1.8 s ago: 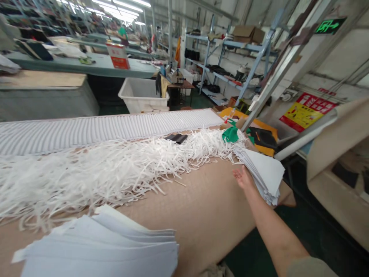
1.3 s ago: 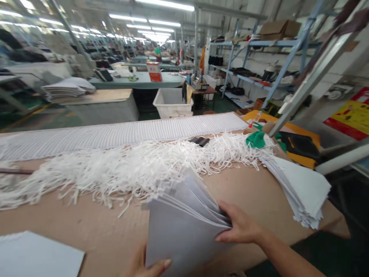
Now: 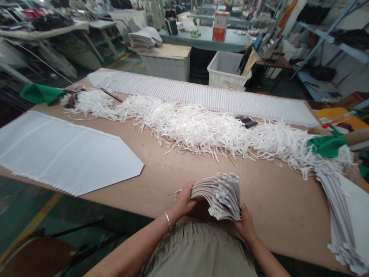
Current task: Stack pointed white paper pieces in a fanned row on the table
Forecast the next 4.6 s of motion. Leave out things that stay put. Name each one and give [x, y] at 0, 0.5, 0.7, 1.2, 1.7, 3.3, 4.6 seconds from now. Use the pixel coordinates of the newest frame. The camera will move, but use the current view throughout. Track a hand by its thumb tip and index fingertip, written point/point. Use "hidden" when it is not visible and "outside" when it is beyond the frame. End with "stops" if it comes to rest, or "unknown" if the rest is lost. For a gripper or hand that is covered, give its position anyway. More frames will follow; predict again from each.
stack of pointed white paper pieces: [216, 196] [211, 207] [215, 198] [214, 207] [213, 218] [207, 180] [180, 184]
left hand: [199, 198]/[198, 184] [199, 197]/[201, 179] [200, 197]/[201, 181] [197, 206]/[198, 185] [193, 214]/[192, 189] [195, 190]/[192, 177] [173, 175]/[172, 172]
right hand: [233, 213]/[236, 200] [228, 206]/[233, 188] [232, 207]/[234, 190] [232, 216]/[234, 197] [230, 221]/[233, 201] [221, 194]/[221, 184] [192, 180]/[192, 177]

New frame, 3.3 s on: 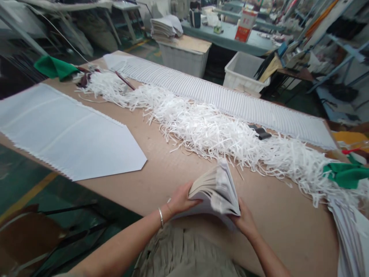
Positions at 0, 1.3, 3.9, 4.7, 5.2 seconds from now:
stack of pointed white paper pieces: [214, 192] [185, 190] hidden [177, 193] [179, 195]
left hand: [201, 201]/[199, 186] [179, 180]/[177, 175] unknown
right hand: [228, 211]/[229, 199] [198, 189]/[197, 184] unknown

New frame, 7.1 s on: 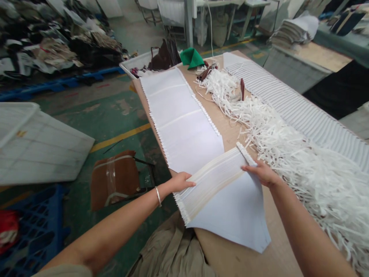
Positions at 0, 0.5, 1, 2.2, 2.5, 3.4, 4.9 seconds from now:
stack of pointed white paper pieces: [228, 200] [213, 176] [210, 169] [212, 175] [215, 181] [216, 190] [217, 186]
left hand: [197, 185]/[191, 188] [186, 159]/[178, 161] [186, 159]/[179, 161] [198, 161]/[204, 152] [199, 163]/[204, 153] [195, 162]/[204, 156] [195, 155]/[203, 148]
right hand: [243, 169]/[241, 163] [224, 143]/[224, 146] [219, 139]/[220, 141] [200, 161]/[209, 151] [204, 168]/[215, 159] [234, 199]/[247, 196] [208, 171]/[218, 163]

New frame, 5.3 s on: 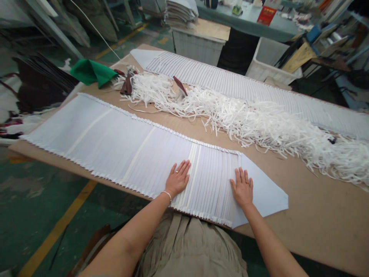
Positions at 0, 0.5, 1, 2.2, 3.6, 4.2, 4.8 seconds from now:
stack of pointed white paper pieces: [231, 186] [229, 184] [227, 185] [229, 189] [237, 186] [238, 187] [241, 188]
left hand: [189, 175]/[192, 164] [185, 175]/[189, 165] [186, 175]/[189, 164] [188, 176]/[189, 165] [207, 184]/[208, 172] [210, 185]/[212, 172] [217, 188]/[218, 175]
right hand: [234, 180]/[238, 170] [211, 155]/[200, 156] [213, 161]/[203, 163] [221, 162]/[211, 164] [227, 167]/[217, 168] [233, 169]/[222, 173] [239, 171]/[228, 176]

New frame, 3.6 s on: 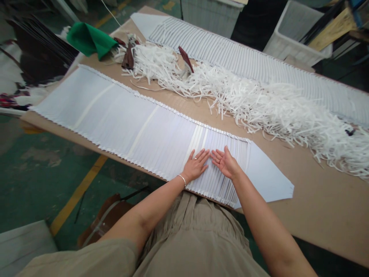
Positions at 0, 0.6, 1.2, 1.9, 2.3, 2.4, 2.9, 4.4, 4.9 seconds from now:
stack of pointed white paper pieces: [236, 169] [238, 170] [240, 172] [243, 175] [248, 173] [249, 173] [251, 173] [255, 176] [256, 177]
left hand: [206, 166]/[209, 154] [210, 167]/[212, 155] [216, 170]/[219, 158] [224, 177]/[228, 164] [232, 177]/[236, 166] [232, 177]/[236, 166] [233, 177]/[237, 166] [245, 182]/[250, 170] [248, 184]/[251, 170]
right hand: [229, 150]/[218, 151] [234, 153]/[223, 156] [240, 155]/[229, 159] [244, 158]/[235, 163] [251, 156]/[243, 160] [251, 156]/[244, 161] [255, 156]/[245, 160] [267, 167]/[259, 167] [261, 181]/[265, 168]

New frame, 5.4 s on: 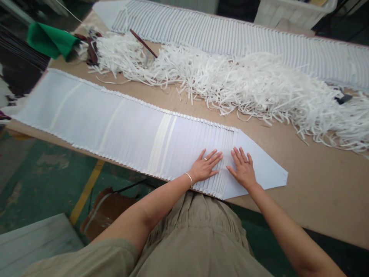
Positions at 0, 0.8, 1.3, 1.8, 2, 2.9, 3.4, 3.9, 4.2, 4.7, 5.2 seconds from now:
stack of pointed white paper pieces: [222, 161] [227, 163] [229, 163] [230, 163] [231, 163] [229, 163] [229, 161] [233, 162] [230, 162] [226, 161] [224, 161]
left hand: [217, 172]/[221, 158] [221, 172]/[225, 158] [225, 172]/[230, 159] unknown
right hand: [229, 167]/[232, 152] [239, 172]/[242, 158] [238, 169]/[240, 154] [243, 172]/[248, 157] [250, 170]/[258, 157] [248, 171]/[255, 158] [243, 170]/[248, 156] [238, 165]/[243, 152] [235, 165]/[241, 152] [218, 166]/[222, 152] [202, 167]/[204, 150]

